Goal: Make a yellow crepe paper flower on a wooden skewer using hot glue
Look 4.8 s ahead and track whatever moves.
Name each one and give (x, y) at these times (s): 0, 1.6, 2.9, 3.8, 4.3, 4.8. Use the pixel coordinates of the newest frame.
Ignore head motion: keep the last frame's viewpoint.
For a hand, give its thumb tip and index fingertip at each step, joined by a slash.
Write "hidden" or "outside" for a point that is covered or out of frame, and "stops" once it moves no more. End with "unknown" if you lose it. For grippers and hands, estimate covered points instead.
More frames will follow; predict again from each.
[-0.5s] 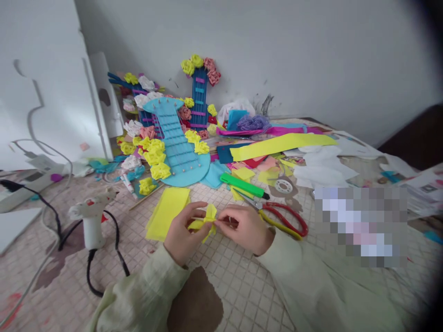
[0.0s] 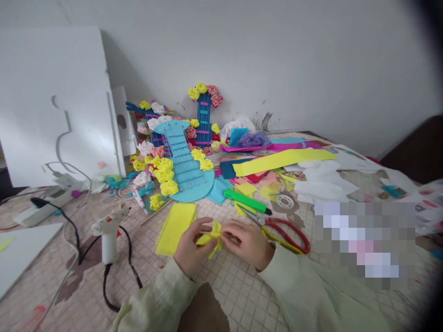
wooden skewer: (226, 237) (230, 230) stops
white hot glue gun: (109, 230) (174, 277) (204, 274) (208, 276) (201, 277) (112, 228)
left hand: (218, 238)/(212, 222) (177, 285)/(175, 281) (199, 293)/(197, 295) (199, 301)/(200, 299) (194, 297)/(196, 298) (126, 238)/(124, 233)
right hand: (224, 238)/(220, 237) (229, 231)/(228, 233) (228, 230)/(228, 232) (227, 231)/(228, 233) (228, 230)/(228, 231) (231, 228)/(229, 230)

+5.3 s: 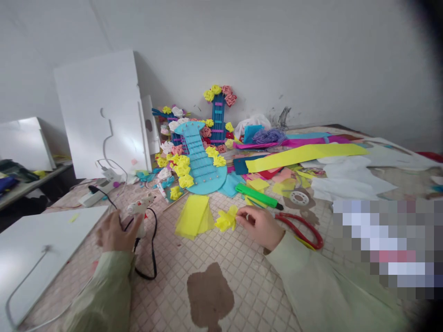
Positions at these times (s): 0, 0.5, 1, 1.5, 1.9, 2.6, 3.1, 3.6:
yellow crepe paper flower: (226, 219) (226, 218) (224, 222) (223, 224) (222, 223) stops
wooden skewer: (241, 216) (240, 217) (239, 219) (239, 223) (238, 225) (246, 228) (247, 232) (251, 233)
left hand: (141, 219)/(127, 213) (237, 223)/(229, 212) (232, 224)/(229, 223) (229, 225)/(227, 223) (229, 223)/(225, 222) (224, 222)/(220, 222) (226, 224)/(222, 224) (226, 224)/(222, 226)
right hand: (239, 218)/(237, 219) (237, 218)/(236, 219) (237, 220)/(236, 221) (233, 224)/(238, 227) (232, 225)/(239, 231) (359, 218)/(355, 213) (341, 224)/(359, 207) (336, 218)/(350, 202)

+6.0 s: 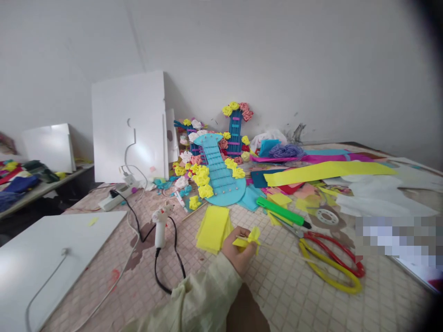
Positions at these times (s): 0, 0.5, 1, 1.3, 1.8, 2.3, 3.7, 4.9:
yellow crepe paper flower: (250, 240) (249, 239) (240, 229) (239, 229) (241, 227) (255, 237) (252, 243) (251, 248)
wooden skewer: (284, 255) (279, 251) (259, 233) (254, 232) (254, 229) (272, 212) (255, 225) (252, 233)
left hand: (256, 242)/(252, 241) (256, 241)/(251, 240) (246, 228)/(241, 230) (246, 228)/(240, 229) (248, 228)/(240, 226) (260, 242)/(254, 234) (254, 237)/(251, 240) (256, 236)/(258, 235)

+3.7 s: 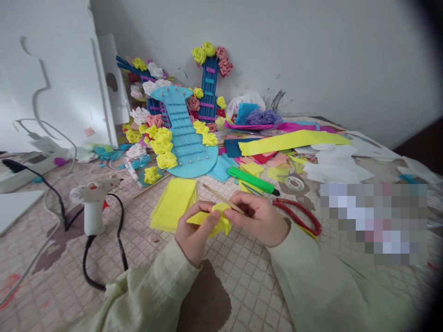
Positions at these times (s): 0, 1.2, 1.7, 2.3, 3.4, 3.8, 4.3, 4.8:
yellow crepe paper flower: (216, 219) (214, 225) (216, 228) (219, 229) (218, 222) (218, 222) (215, 216) (217, 221)
wooden skewer: (221, 197) (217, 206) (212, 210) (216, 213) (218, 210) stops
left hand: (219, 211)/(215, 216) (222, 210)/(224, 208) (225, 210)/(228, 208) (227, 217)/(229, 210) (225, 216)/(222, 215) stops
right hand: (225, 213)/(228, 216) (231, 208)/(230, 211) (237, 211)/(217, 207) (227, 212)/(223, 206) (227, 212)/(226, 206) (230, 212)/(227, 220) (229, 212)/(222, 209) (230, 212)/(225, 218)

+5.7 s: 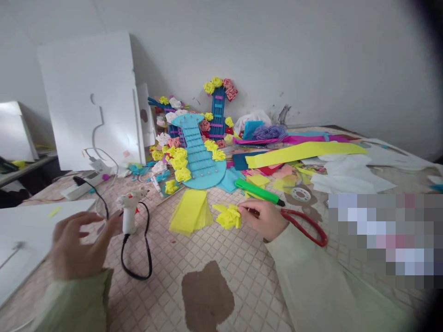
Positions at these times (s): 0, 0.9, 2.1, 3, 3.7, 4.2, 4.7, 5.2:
white hot glue gun: (129, 207) (194, 249) (206, 243) (206, 245) (203, 243) (198, 242) (178, 224) (119, 199)
left hand: (107, 232)/(94, 224) (186, 276)/(194, 256) (196, 260)/(199, 246) (196, 262)/(199, 249) (200, 258)/(204, 249) (196, 257)/(197, 254) (184, 243)/(177, 251) (132, 203)/(124, 215)

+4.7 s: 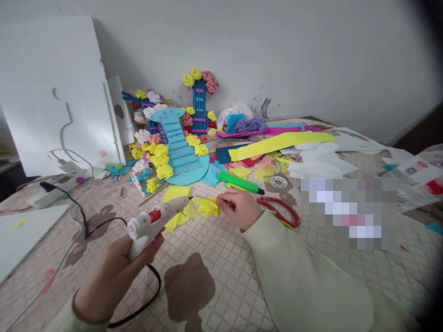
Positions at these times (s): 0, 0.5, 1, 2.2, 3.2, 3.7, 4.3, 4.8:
yellow crepe paper flower: (208, 207) (208, 206) (207, 208) (196, 217) (194, 219) (195, 219) (189, 205) (202, 223)
wooden skewer: (221, 201) (222, 200) (221, 201) (210, 210) (210, 215) (211, 214) (214, 205) (214, 202)
white hot glue gun: (155, 221) (93, 202) (106, 204) stops
left hand: (160, 239)/(155, 248) (109, 205)/(100, 219) (79, 212)/(60, 200) (208, 215)/(204, 212) (205, 218)/(205, 213) (206, 218)/(205, 213) (186, 200)/(186, 203) (206, 229)/(211, 214)
right hand: (219, 201)/(216, 207) (220, 200)/(217, 205) (219, 201)/(216, 207) (211, 213)/(212, 213) (210, 218)/(214, 223) (210, 217)/(213, 220) (219, 206)/(215, 204) (211, 218)/(207, 208)

